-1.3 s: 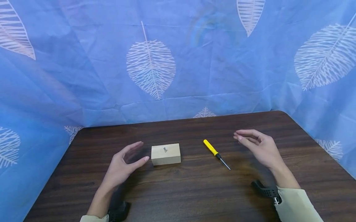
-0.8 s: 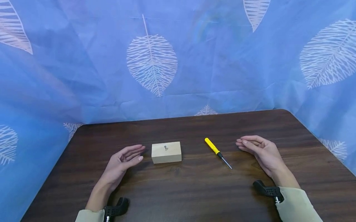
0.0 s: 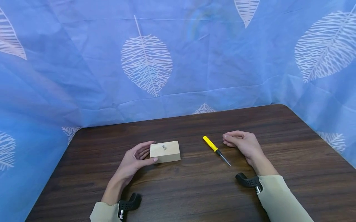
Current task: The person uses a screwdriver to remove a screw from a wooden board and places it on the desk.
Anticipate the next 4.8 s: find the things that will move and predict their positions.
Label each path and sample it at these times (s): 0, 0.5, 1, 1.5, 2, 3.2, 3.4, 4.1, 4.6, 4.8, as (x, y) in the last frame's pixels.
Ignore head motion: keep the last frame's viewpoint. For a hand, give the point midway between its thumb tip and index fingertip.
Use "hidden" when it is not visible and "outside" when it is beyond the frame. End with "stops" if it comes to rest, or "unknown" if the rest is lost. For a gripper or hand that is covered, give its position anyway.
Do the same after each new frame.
yellow-handled screwdriver: (215, 149) (215, 149) (216, 148) (215, 132) (194, 123) (172, 127) (172, 127) (164, 131) (161, 132) (160, 132)
right hand: (228, 135) (219, 142) (217, 147) (217, 130) (199, 121) (176, 125) (175, 125) (166, 132) (161, 134) (160, 135)

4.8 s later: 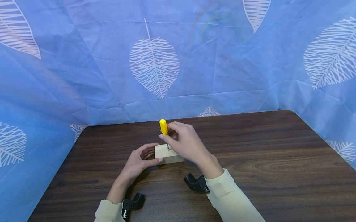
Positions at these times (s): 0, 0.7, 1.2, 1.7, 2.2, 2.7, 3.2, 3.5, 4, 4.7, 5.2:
right hand: (165, 136) (166, 135) (167, 133) (165, 133) (166, 134) (164, 132) (165, 131) stops

